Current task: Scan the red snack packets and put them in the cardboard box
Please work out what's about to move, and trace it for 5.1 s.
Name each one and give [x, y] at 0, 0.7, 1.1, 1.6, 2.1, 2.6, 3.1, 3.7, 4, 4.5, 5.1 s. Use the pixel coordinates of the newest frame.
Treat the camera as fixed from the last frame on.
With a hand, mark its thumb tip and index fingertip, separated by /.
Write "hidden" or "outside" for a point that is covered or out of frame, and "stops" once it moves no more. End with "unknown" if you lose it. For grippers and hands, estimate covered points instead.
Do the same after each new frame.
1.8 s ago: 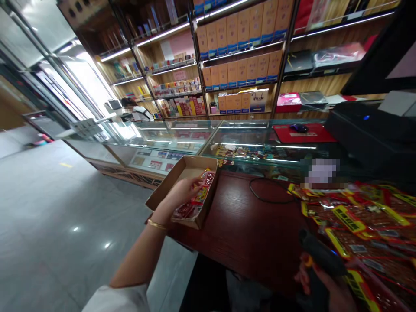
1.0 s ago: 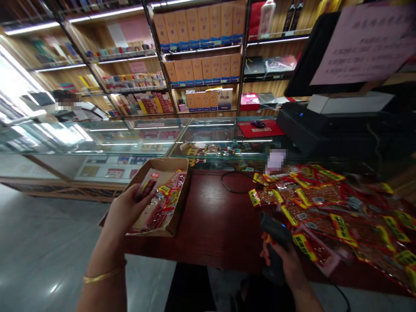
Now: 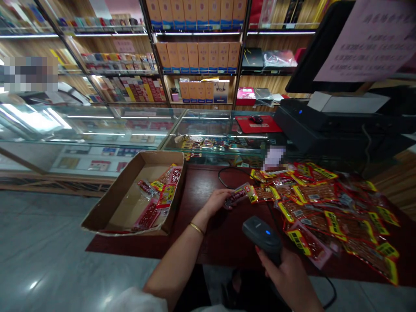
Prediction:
black handheld barcode scanner: [263, 237] [267, 233] [278, 236] [280, 240] [277, 237] [276, 239] [270, 235] [272, 234] [259, 225] [259, 221] [283, 236]
slim clear packet of red snacks: [237, 196] [236, 191] [267, 184] [281, 190] [281, 190] [281, 190] [281, 190] [281, 190] [281, 190] [281, 190] hidden
slim clear packet of red snacks: [147, 188] [147, 188] [147, 188] [147, 188] [142, 193] [215, 204] [231, 204] [230, 205] [230, 205] [230, 206] [272, 192]
left hand: [231, 196]/[237, 192] [235, 194]/[234, 192] [264, 186]/[268, 185] [179, 173]/[184, 168] [138, 198]/[144, 190] [220, 214]/[220, 200] [229, 210]/[237, 199] [224, 212]/[235, 203] [227, 212]/[235, 207] [226, 213]/[236, 203] [270, 196]/[272, 192]
right hand: [256, 248]/[260, 261] [262, 235]/[257, 240] [274, 242]/[265, 241] [272, 245]/[266, 243] [271, 245]/[267, 244] [271, 243]/[265, 242] [262, 240]/[259, 245] [265, 244]/[267, 248] [255, 232]/[258, 240] [255, 227]/[258, 235] [276, 238]/[271, 239]

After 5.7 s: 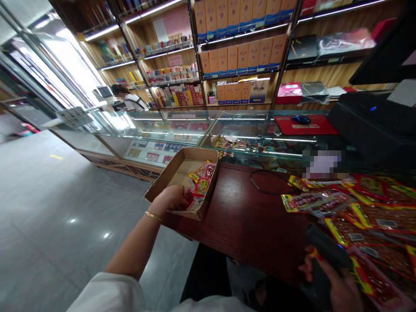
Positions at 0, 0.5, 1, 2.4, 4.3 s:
black handheld barcode scanner: [326, 254] [326, 254] [306, 249] [322, 253] [312, 252]
small square red snack packet: [186, 200] [215, 185] [247, 194] [320, 197] [341, 212]
small square red snack packet: [202, 186] [202, 186] [202, 186] [202, 186] [193, 171]
left hand: [185, 205]/[184, 201] [210, 189]/[212, 178] [251, 194]/[257, 190] [322, 200]/[325, 195] [198, 165]/[197, 159]
right hand: [314, 255]/[310, 253] [314, 254]/[308, 252] [295, 257]/[296, 273] [313, 252]/[301, 249] [303, 253]/[295, 250]

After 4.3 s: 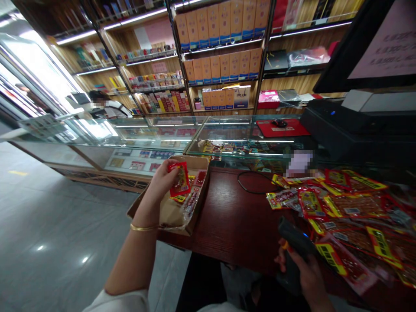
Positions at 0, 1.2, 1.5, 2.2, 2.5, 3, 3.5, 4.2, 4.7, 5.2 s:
black handheld barcode scanner: [294, 244] [281, 249] [280, 234] [298, 248] [297, 246] [292, 245] [294, 246] [293, 244] [292, 243] [291, 239]
small square red snack packet: [179, 179] [241, 199] [240, 200] [305, 177] [311, 200] stops
yellow-ended spicy strip packet: [182, 194] [182, 194] [182, 194] [182, 194] [182, 194] [186, 188] [181, 172] [249, 194] [246, 194] [246, 193]
left hand: [185, 172]/[183, 165] [244, 194]/[242, 194] [241, 193]/[240, 193] [305, 191]/[303, 184] [203, 168]/[200, 164] [196, 187]/[197, 178] [184, 169]/[184, 166] [246, 183]/[245, 181] stops
right hand: [287, 246]/[281, 245] [274, 258]/[279, 274] [273, 240]/[272, 248] [294, 249]/[284, 247] [290, 248]/[282, 247] [285, 248]/[278, 248] [287, 249]/[279, 248] [286, 248]/[278, 247] [284, 245]/[276, 243] [282, 244]/[276, 245]

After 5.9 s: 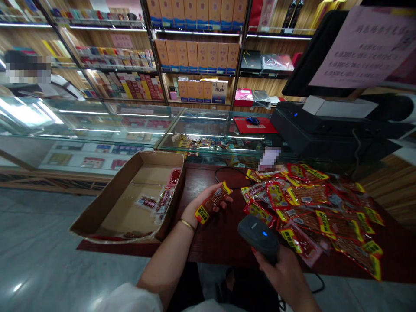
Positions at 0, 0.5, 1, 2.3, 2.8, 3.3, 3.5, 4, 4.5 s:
black handheld barcode scanner: [259, 237] [261, 235] [264, 233] [275, 245] [279, 248] [273, 246] [273, 246] [271, 245] [262, 238]
yellow-ended spicy strip packet: [213, 202] [214, 204] [214, 204] [301, 185] [276, 208] stops
slim clear packet of red snacks: [147, 202] [147, 202] [147, 202] [147, 202] [147, 202] [147, 204] [147, 205] [216, 191] [226, 191]
left hand: [221, 183]/[230, 193] [224, 186]/[234, 196] [225, 186]/[234, 197] [304, 190]/[318, 190] [251, 191]/[267, 183] unknown

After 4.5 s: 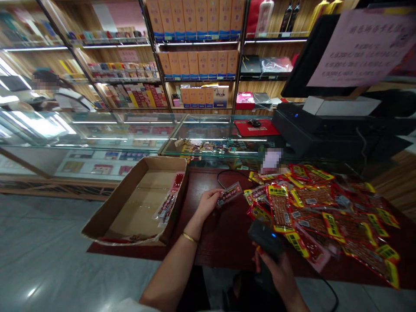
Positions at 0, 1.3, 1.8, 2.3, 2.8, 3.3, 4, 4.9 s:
black handheld barcode scanner: [266, 242] [261, 238] [270, 241] [272, 243] [271, 242] [269, 243] [261, 238] [259, 238]
slim clear packet of red snacks: [229, 194] [230, 194] [281, 173] [262, 190] [242, 208] stops
slim clear packet of red snacks: [166, 205] [166, 205] [166, 205] [167, 205] [167, 205] [221, 183] [233, 189] [235, 190]
left hand: [222, 195]/[227, 194] [225, 195]/[227, 193] [279, 184]/[285, 179] [207, 180]/[212, 175] [164, 216]/[166, 206] [214, 192]/[219, 187] [226, 188]/[231, 184] [227, 188]/[232, 186]
right hand: [258, 251]/[254, 254] [254, 242]/[252, 251] [266, 247]/[257, 245] [266, 251]/[260, 250] [264, 250]/[260, 251] [263, 249]/[257, 249] [254, 245]/[252, 255] [253, 247]/[253, 255]

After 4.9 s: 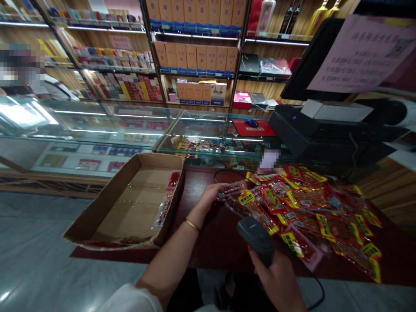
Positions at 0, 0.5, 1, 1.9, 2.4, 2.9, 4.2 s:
black handheld barcode scanner: [256, 238] [259, 237] [266, 243] [266, 243] [262, 243] stops
slim clear packet of red snacks: [232, 190] [237, 184] [285, 181] hidden hidden hidden hidden
slim clear packet of red snacks: [164, 211] [164, 211] [164, 211] [164, 211] [166, 200] hidden [228, 188]
left hand: [224, 188]/[229, 185] [230, 189]/[232, 184] [277, 194]/[292, 190] [156, 216]/[154, 209] [167, 208]/[171, 203] unknown
right hand: [251, 249]/[250, 255] [254, 241]/[247, 242] [262, 251]/[253, 247] [256, 250]/[251, 249] [256, 250]/[249, 249] stops

